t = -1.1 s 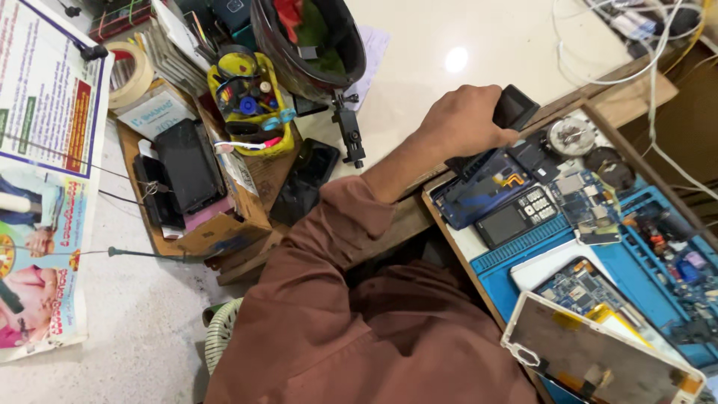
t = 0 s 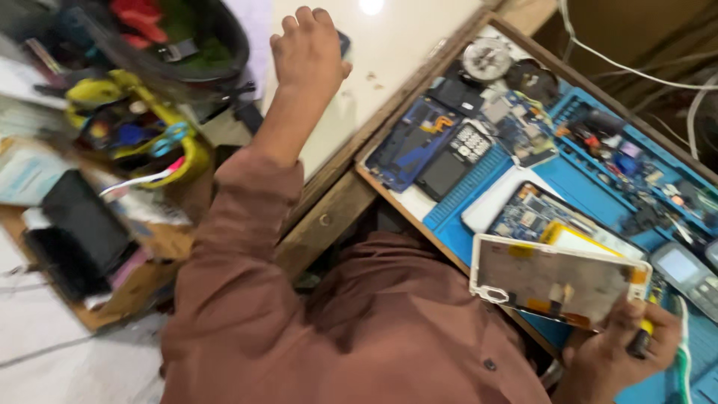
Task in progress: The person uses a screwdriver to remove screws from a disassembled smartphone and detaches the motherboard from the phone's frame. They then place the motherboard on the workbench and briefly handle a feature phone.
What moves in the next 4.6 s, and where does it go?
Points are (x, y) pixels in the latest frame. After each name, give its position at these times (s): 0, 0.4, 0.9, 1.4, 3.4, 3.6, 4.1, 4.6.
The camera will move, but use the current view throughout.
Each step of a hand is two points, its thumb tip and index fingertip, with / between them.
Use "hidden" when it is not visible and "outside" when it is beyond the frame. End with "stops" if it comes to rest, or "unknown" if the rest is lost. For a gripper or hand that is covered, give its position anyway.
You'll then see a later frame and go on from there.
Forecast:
black feature phone with white keys: (453, 160) (472, 142) (463, 134) (306, 35) hidden (323, 43) (358, 37) (512, 204)
black feature phone with dark keys: (342, 54) (330, 46) (330, 46) hidden hidden hidden hidden hidden
dark blue feature phone: (341, 45) (333, 67) (333, 67) (333, 67) hidden (346, 43) (407, 49) (601, 184)
white-framed display panel: (559, 283) (558, 282) (558, 280) (563, 281) (483, 166) (489, 170) (519, 166) (519, 166)
yellow and black screwdriver: (646, 325) (647, 317) (648, 316) (646, 319) (570, 143) (573, 144) (568, 213) (597, 226)
left hand: (353, 70)/(324, 29) (480, 171)/(463, 143) (476, 153)/(454, 114) (329, 52)/(307, 24) unknown
right hand: (631, 307)/(626, 317) (636, 306)/(623, 316) (636, 302)/(622, 315) (630, 300)/(621, 309) (546, 143)/(547, 140) (553, 146)/(554, 144) (550, 193)/(548, 190) (581, 214)/(577, 188)

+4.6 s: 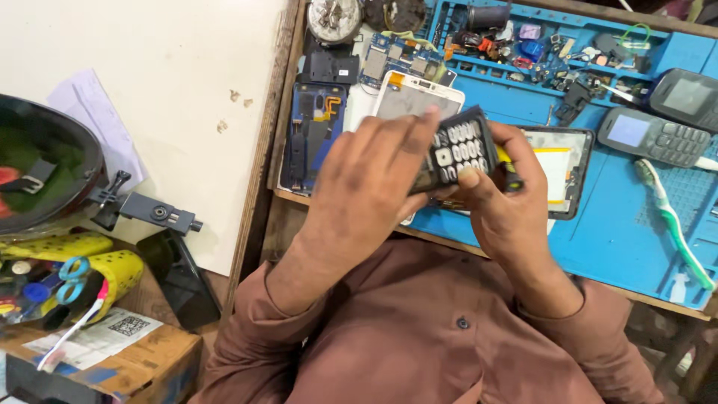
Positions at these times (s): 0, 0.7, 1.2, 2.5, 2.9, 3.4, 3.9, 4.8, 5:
black feature phone with white keys: (447, 155) (395, 177) (416, 211) (459, 193) (458, 207) (239, 102) (213, 87) (213, 94) (213, 94)
black feature phone with dark keys: hidden (445, 182) (433, 198) (461, 215) (463, 197) (449, 200) (450, 210) (442, 212) (470, 212)
dark blue feature phone: (482, 126) (444, 175) (442, 204) (472, 181) (508, 162) (511, 169) (496, 179) (480, 185) (507, 177)
yellow and black screwdriver: (507, 168) (502, 176) (485, 186) (523, 182) (558, 174) (564, 177) (545, 196) (535, 194) (563, 187)
left hand: (430, 195)/(429, 104) (392, 216)/(401, 128) (389, 208)/(428, 187) (403, 216)/(438, 150) (403, 231)/(420, 164) (250, 132)/(212, 92) (228, 115)/(195, 73) (436, 221)/(433, 159) (472, 217)/(468, 159)
right hand: (475, 174)/(473, 130) (478, 164)/(464, 146) (455, 170)/(446, 162) (474, 184)/(488, 153) (494, 172)/(526, 138) (506, 175)/(536, 150) (500, 188)/(520, 170) (483, 194)/(512, 153) (520, 183)/(536, 157)

